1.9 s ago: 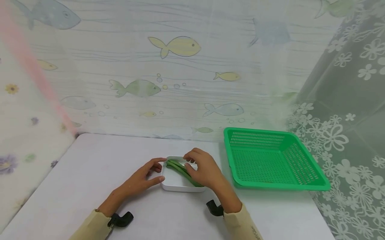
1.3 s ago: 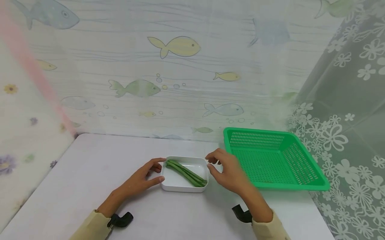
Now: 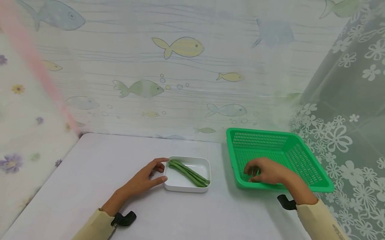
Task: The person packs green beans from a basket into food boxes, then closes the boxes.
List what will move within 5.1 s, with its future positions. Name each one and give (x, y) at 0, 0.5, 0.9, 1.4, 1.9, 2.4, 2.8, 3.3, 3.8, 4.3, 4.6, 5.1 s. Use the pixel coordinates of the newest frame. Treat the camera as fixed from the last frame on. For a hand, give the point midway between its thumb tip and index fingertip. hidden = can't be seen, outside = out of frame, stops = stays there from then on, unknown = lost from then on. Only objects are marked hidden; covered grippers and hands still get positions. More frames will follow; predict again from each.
green bean: hidden hidden hidden hidden hidden hidden hidden (247, 176) (249, 170) (246, 163) (243, 163) (228, 164)
right hand: (245, 179) (247, 182) (248, 181) (249, 183) (247, 183) (248, 183) (250, 183) (248, 179) (248, 172) (245, 166) (243, 165) (229, 169)

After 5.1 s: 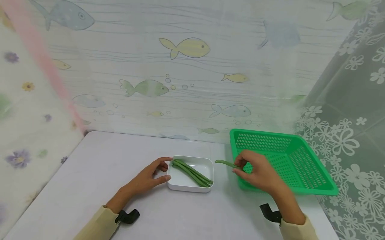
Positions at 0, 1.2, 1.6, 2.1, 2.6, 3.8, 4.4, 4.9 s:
green bean: (232, 165) (192, 160) (190, 160) (189, 162) (188, 162) (186, 167) (188, 170) (195, 178)
left hand: (169, 168) (169, 169) (169, 169) (169, 169) (169, 169) (170, 172) (171, 175) (171, 179)
right hand: (233, 169) (197, 165) (193, 165) (190, 165) (188, 166) (187, 170) (188, 174) (193, 171)

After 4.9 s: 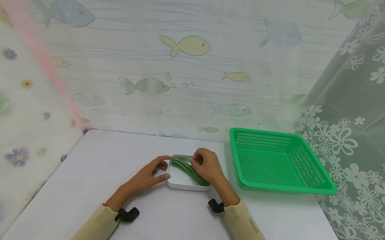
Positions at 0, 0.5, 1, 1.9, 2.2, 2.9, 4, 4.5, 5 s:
left hand: (169, 167) (169, 166) (166, 157) (171, 144) (171, 144) (172, 143) (169, 140) stops
right hand: (190, 161) (201, 152) (207, 145) (212, 146) stops

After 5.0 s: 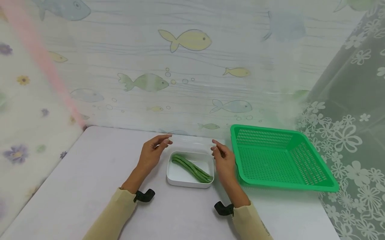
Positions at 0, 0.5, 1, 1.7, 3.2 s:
translucent plastic lid: (191, 144) (190, 151) (190, 159) (191, 165) (190, 165)
left hand: (168, 139) (166, 145) (166, 154) (167, 159) (180, 157)
right hand: (212, 144) (212, 150) (212, 158) (212, 163) (200, 160)

